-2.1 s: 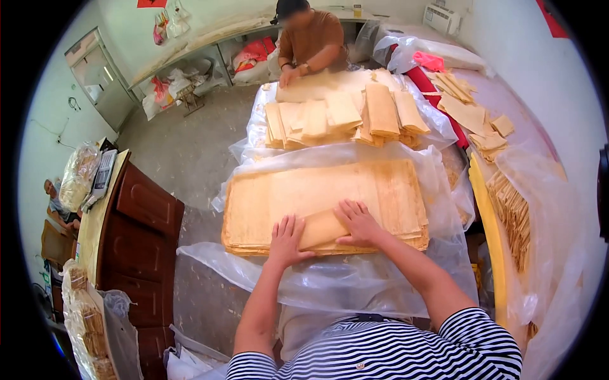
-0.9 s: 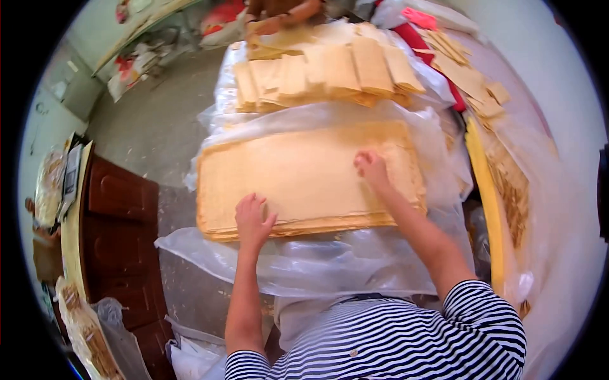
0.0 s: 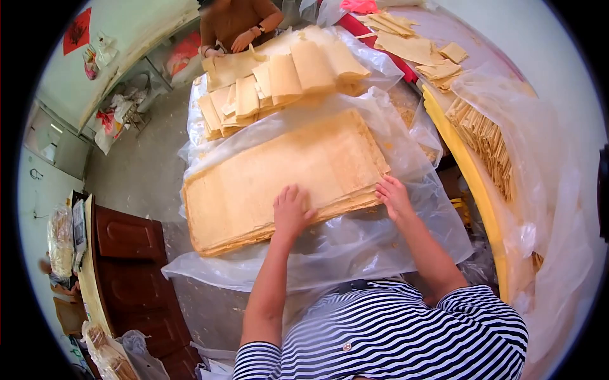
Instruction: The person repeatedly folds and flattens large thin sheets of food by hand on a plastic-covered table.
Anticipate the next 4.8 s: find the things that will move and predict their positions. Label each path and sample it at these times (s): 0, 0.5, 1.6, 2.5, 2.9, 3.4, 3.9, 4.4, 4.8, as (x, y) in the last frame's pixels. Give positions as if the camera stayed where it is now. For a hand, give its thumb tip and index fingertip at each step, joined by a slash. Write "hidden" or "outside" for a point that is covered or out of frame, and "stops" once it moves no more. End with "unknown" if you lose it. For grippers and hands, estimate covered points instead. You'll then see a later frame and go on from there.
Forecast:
thin yellow tofu skin sheet: (285, 177) (284, 176) (289, 179) (289, 179) (279, 181) (277, 183) (278, 183) (272, 188) (275, 187)
left hand: (313, 210)/(305, 191) (312, 209)/(303, 190) (343, 187)/(344, 182) (326, 202)/(321, 182) (302, 208)/(301, 203) (227, 234)/(223, 228) (200, 238)/(189, 231) (201, 240)/(193, 234) (203, 242)/(199, 241)
right hand: (380, 180)/(381, 178) (374, 175)/(374, 178) (352, 173)/(351, 165) (342, 177)/(344, 168) (335, 205)/(343, 195) (337, 203)/(343, 196) (337, 203)/(343, 197) (241, 243)/(233, 234) (214, 234)/(217, 229)

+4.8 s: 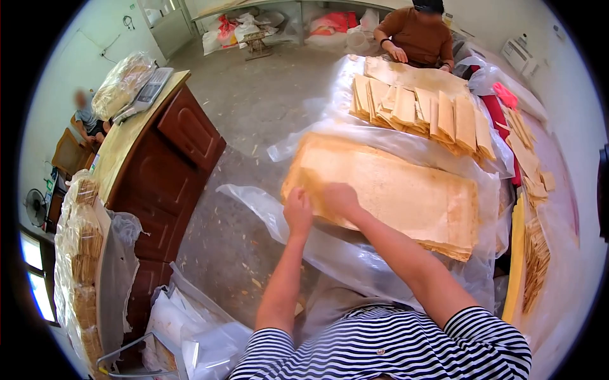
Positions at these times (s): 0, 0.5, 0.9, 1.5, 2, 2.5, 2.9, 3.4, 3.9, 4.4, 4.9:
left hand: (306, 196)/(302, 191) (332, 195)/(325, 178) (327, 203)/(323, 184) (329, 198)/(323, 192) (319, 192)/(314, 186) (312, 191)/(311, 190) (318, 189)/(310, 174) (318, 183)/(310, 175) (311, 179)/(308, 176) (323, 196)/(322, 193) (322, 184)/(318, 168)
right hand: (322, 196)/(327, 193) (343, 185)/(336, 191) (347, 189)/(341, 195) (333, 198)/(336, 199) (339, 196)/(340, 196) (334, 192)/(337, 195) (327, 192)/(331, 195) (340, 183)/(341, 188) (333, 191)/(337, 193) (338, 190)/(339, 191) (378, 168)/(377, 161)

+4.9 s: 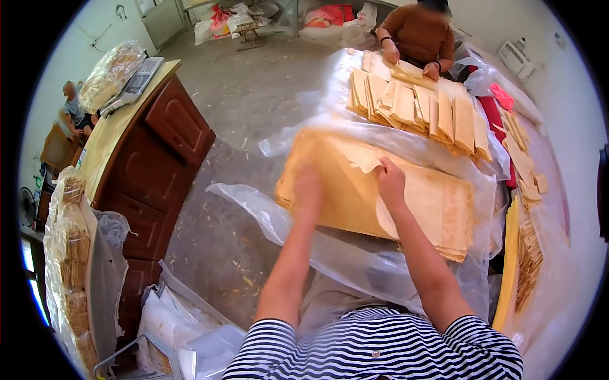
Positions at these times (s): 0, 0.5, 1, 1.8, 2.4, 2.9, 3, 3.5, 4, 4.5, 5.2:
thin yellow tofu skin sheet: (379, 190) (394, 194) (396, 202) (417, 200) (407, 196) (414, 196) (414, 195) (402, 207) (412, 220) (413, 216) (401, 218)
left hand: (319, 182)/(315, 166) (349, 194)/(349, 178) (395, 240)/(396, 230) (413, 210)/(406, 211) (422, 216)/(413, 215) (415, 213)/(410, 211) (413, 214)/(409, 211) (397, 232)/(401, 232) (364, 228)/(371, 224) (392, 239)/(387, 227) (380, 235)/(381, 231)
right hand: (379, 168)/(378, 161) (463, 146)/(459, 138) (384, 245)/(385, 236) (419, 233)/(422, 222) (402, 210)/(406, 199) (421, 209)/(427, 198) (433, 208)/(439, 199) (434, 253)/(439, 241) (482, 239)/(478, 233) (407, 224)/(413, 204) (426, 202)/(427, 194)

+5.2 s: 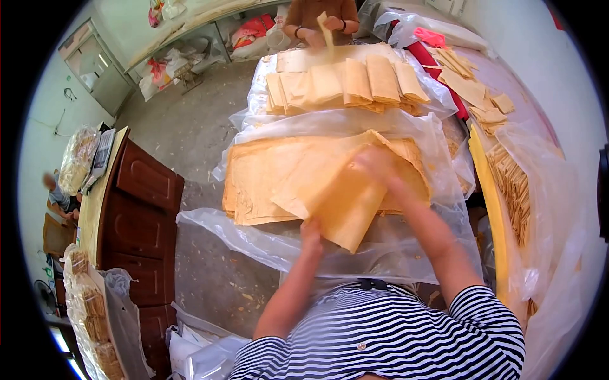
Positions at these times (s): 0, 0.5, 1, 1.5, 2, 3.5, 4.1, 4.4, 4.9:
thin yellow tofu skin sheet: (335, 192) (333, 193) (340, 197) (334, 193) (351, 179) (355, 170) (345, 174) stops
left hand: (319, 215)/(321, 211) (321, 219)/(314, 218) (308, 202)/(305, 194) (294, 220)/(291, 221) (309, 218)/(300, 211) (336, 205)/(334, 194) (322, 206)/(323, 208) (315, 198)/(320, 201) (301, 189)/(309, 187)
right hand: (354, 168)/(356, 160) (384, 184)/(395, 175) (376, 192)/(390, 179) (378, 189)/(389, 174) (381, 176)/(389, 152) (331, 192)/(328, 185) (337, 193)/(344, 183) (348, 201)/(355, 182) (325, 223)/(323, 196)

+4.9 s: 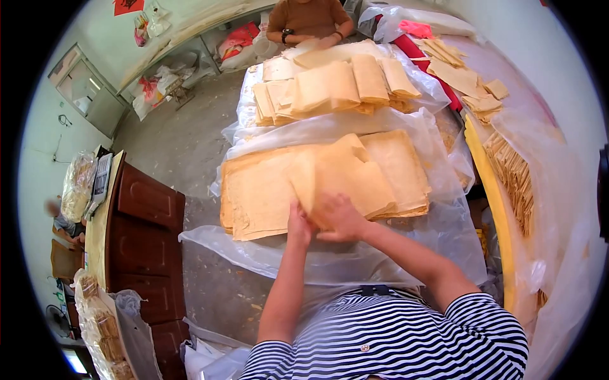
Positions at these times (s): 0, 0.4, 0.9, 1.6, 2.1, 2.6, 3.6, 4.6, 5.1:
thin yellow tofu skin sheet: (341, 182) (336, 187) (350, 211) (356, 212) (343, 191) stops
left hand: (295, 200)/(303, 197) (302, 209)/(308, 197) (320, 223)/(318, 204) (321, 222)/(321, 214) (323, 216)/(310, 200) (349, 236)/(354, 216) (332, 230)/(334, 224) (325, 193)/(322, 188) (362, 206)/(360, 186)
right hand: (321, 233)/(316, 207) (347, 223)/(339, 205) (387, 215)/(378, 204) (389, 211)/(385, 206) (381, 198)/(389, 194) (388, 210)/(393, 204) (362, 176)/(362, 174) (380, 180)/(380, 182) (380, 177)/(386, 172)

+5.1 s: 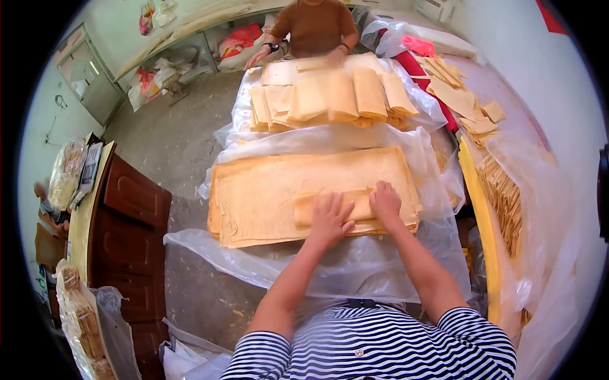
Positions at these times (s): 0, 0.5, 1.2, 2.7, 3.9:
thin yellow tofu skin sheet: (338, 207) (336, 208) (346, 169) (351, 91) (351, 91)
left hand: (352, 221)/(352, 201) (321, 223)/(320, 201) (284, 195)/(281, 192) (234, 230)/(227, 227) (231, 214)/(225, 215)
right hand: (372, 193)/(378, 188) (356, 219)/(353, 198) (377, 181)/(373, 177) (328, 204)/(326, 189) (329, 203)/(327, 188)

